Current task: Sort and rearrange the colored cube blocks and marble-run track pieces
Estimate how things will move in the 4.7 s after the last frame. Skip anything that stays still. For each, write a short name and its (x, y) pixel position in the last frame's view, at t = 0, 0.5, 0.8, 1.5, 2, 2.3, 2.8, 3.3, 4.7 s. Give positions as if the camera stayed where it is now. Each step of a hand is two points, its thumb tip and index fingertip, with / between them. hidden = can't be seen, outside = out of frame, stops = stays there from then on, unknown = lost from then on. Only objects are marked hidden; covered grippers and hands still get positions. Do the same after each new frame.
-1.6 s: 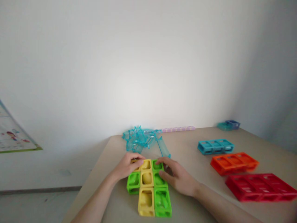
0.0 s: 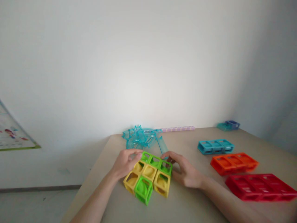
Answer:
green cube block: (146, 157) (141, 164) (140, 165) hidden hidden hidden hidden hidden (137, 164)
green cube block: (155, 162) (152, 166) (151, 164) (151, 168) (150, 167) (150, 167) (150, 166) (153, 165) (147, 164)
green cube block: (166, 167) (164, 170) (169, 172) (163, 173) (168, 171) (168, 172) (166, 171) (163, 167) (158, 164)
green cube block: (143, 190) (144, 200) (144, 201) (141, 202) (141, 201) (141, 200) (142, 200) (149, 201) (150, 199)
yellow cube block: (131, 183) (130, 195) (129, 195) (126, 198) (126, 197) (126, 197) (126, 198) (133, 201) (134, 201)
yellow cube block: (138, 168) (136, 177) (135, 179) hidden hidden hidden hidden hidden (135, 179)
yellow cube block: (149, 173) (148, 179) (147, 181) (147, 184) (145, 182) (146, 182) (147, 181) (151, 179) (148, 177)
yellow cube block: (162, 183) (162, 188) (160, 174) (160, 190) (158, 188) (158, 187) (159, 187) (164, 184) (161, 178)
left hand: (141, 155)/(144, 154) (149, 173)/(153, 166) (149, 173)/(153, 166) (145, 172)/(159, 186) (144, 173)/(156, 185) (141, 172)/(157, 184) (140, 173)/(158, 183) (150, 170)/(163, 169) (140, 153)/(138, 164)
right hand: (174, 174)/(162, 162) (174, 171)/(166, 175) (174, 169)/(165, 169) (172, 175)/(159, 173) (171, 166)/(165, 166) (169, 165)/(168, 168) (168, 164)/(169, 167) (165, 163)/(164, 165) (154, 185)/(149, 166)

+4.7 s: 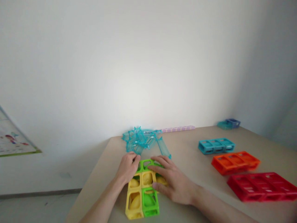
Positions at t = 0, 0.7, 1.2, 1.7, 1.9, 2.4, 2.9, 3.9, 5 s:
green cube block: (137, 166) (139, 176) (144, 193) (145, 195) (145, 195) (145, 193) (141, 160) (142, 155) (142, 162)
green cube block: (147, 165) (153, 169) (153, 170) (153, 170) (153, 169) (155, 166) (159, 148) (158, 149) (153, 153)
green cube block: (158, 166) (162, 172) (163, 174) (163, 175) (163, 175) (166, 170) (169, 159) (167, 160) (163, 164)
green cube block: (150, 202) (147, 206) (146, 213) (144, 215) (144, 215) (144, 214) (147, 207) stops
yellow cube block: (135, 204) (132, 203) (130, 207) (128, 208) (127, 208) (128, 207) (131, 205) stops
yellow cube block: (161, 180) (163, 190) (163, 195) (162, 198) (162, 198) (162, 193) stops
left hand: (139, 154)/(138, 166) (137, 155)/(134, 170) (150, 165)/(141, 185) (150, 167)/(145, 190) (150, 167)/(149, 192) (149, 166)/(144, 188) (134, 148)/(141, 153) (138, 152)/(141, 146) (140, 153)/(142, 152)
right hand: (155, 187)/(148, 168) (157, 175)/(151, 166) (159, 180)/(154, 170) (158, 180)/(154, 170) (158, 180)/(156, 171) (160, 172)/(161, 167) (165, 164)/(166, 152) (163, 166)/(164, 150) (161, 172)/(160, 156)

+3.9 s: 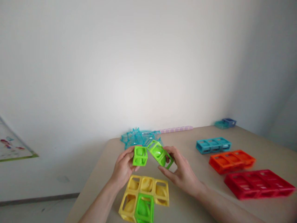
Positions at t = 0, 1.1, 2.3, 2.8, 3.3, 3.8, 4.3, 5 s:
green cube block: (140, 156) (141, 163) (144, 173) (135, 163) (138, 165) (137, 167) (140, 170) (140, 171)
green cube block: (156, 150) (152, 154) (151, 158) (135, 147) (139, 151) (138, 150) (142, 154) (143, 155)
green cube block: (166, 160) (161, 165) (161, 165) (147, 147) (151, 150) (152, 152) (155, 156) (155, 157)
green cube block: (144, 209) (144, 209) (144, 209) (144, 209) (151, 204) (150, 191) (150, 189) (152, 192)
yellow cube block: (128, 206) (128, 206) (128, 206) (128, 206) (138, 214) (137, 199) (138, 197) (138, 197)
yellow cube block: (134, 184) (134, 184) (134, 184) (134, 184) (129, 201) hidden hidden hidden
yellow cube block: (161, 191) (161, 191) (161, 191) (161, 186) (153, 175) (156, 169) (158, 174) (158, 174)
left hand: (136, 153)/(139, 148) (139, 155)/(141, 153) (148, 160)/(150, 155) (135, 151)/(137, 142) (140, 154)/(142, 145) (139, 155)/(140, 142) (144, 156)/(146, 149) (145, 157)/(146, 151)
right hand: (162, 166)/(162, 151) (159, 173)/(159, 156) (160, 179)/(156, 151) (165, 189)/(155, 155) (157, 214)/(152, 201) (150, 202)/(152, 193) (153, 201)/(154, 192) (159, 196)/(158, 191)

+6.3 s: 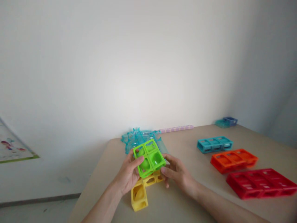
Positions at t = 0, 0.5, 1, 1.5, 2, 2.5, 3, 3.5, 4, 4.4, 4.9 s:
green cube block: (145, 167) (146, 170) (146, 171) (144, 171) (141, 177) (141, 177) (142, 177) (142, 177) (141, 173) (141, 168) (141, 169)
green cube block: (140, 152) (141, 155) (140, 155) (140, 155) (139, 159) (139, 158) (141, 158) (140, 158) (138, 156) (134, 154) (135, 154)
green cube block: (151, 147) (153, 150) (152, 149) (153, 150) (153, 158) (152, 156) (155, 157) (154, 157) (151, 152) (146, 147) (148, 148)
green cube block: (157, 160) (158, 163) (160, 163) (159, 166) (156, 176) (156, 176) (158, 175) (157, 176) (159, 171) (159, 165) (157, 161)
left hand: (145, 157)/(142, 150) (146, 160)/(141, 151) (145, 161)/(141, 151) (146, 161)/(143, 150) (147, 162)/(143, 153) (147, 160)/(143, 153) (149, 161)/(144, 153) (150, 163)/(143, 153) (147, 157)/(145, 151) (143, 153)/(141, 149) (145, 154)/(141, 149)
right hand: (160, 169)/(158, 162) (162, 162)/(159, 167) (165, 155)/(158, 165) (163, 160)/(162, 171) (156, 170)/(168, 172) (156, 173)/(164, 169) (158, 170)/(168, 169) (158, 170)/(168, 171) (163, 165)/(168, 162) (162, 161)/(168, 171) (159, 167)/(159, 168)

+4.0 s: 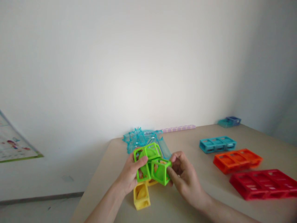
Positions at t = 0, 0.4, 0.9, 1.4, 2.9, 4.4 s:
green cube block: (143, 172) (144, 168) (143, 169) (145, 171) (149, 168) (149, 169)
green cube block: (140, 155) (136, 153) (138, 154) (139, 155) (150, 152) (149, 152)
green cube block: (153, 152) (148, 146) (150, 147) (152, 149) (164, 152) (163, 153)
green cube block: (161, 171) (161, 164) (160, 159) (161, 169) (165, 170) (164, 170)
left hand: (149, 157)/(147, 151) (144, 153)/(142, 149) (146, 153)/(143, 149) (149, 156)/(143, 150) (151, 166)/(146, 146) (154, 167)/(149, 148)
right hand: (165, 165)/(170, 162) (164, 161)/(170, 171) (161, 167)/(161, 168) (161, 165)/(167, 175) (167, 158)/(168, 170) (165, 160)/(162, 152)

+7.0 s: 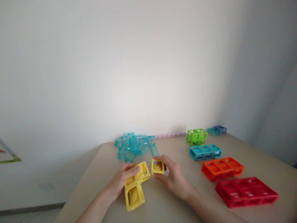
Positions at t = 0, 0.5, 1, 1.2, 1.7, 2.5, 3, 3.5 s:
yellow cube block: (135, 196) (141, 189) (130, 213) (130, 216) (130, 214) (126, 211) (127, 204) (134, 202)
yellow cube block: (131, 178) (131, 179) (132, 193) (133, 198) (134, 194) (133, 191) (132, 183) (135, 182)
yellow cube block: (143, 172) (139, 165) (147, 191) (148, 199) (149, 196) (147, 198) (145, 188) (149, 181)
yellow cube block: (158, 167) (156, 165) (158, 165) (153, 174) (150, 177) (149, 177) (148, 171) (149, 165)
left hand: (140, 167)/(143, 169) (137, 161)/(141, 164) (144, 178)/(151, 175) (146, 188)/(154, 178) (146, 183)/(151, 175) (148, 184)/(151, 179) (145, 174)/(146, 169) (143, 169)/(145, 163)
right hand: (154, 175)/(154, 160) (159, 162)/(156, 154) (158, 163)/(154, 156) (151, 173)/(147, 169) (157, 168)/(150, 171) (155, 170)/(151, 174) (155, 169)/(150, 166) (152, 169)/(151, 159)

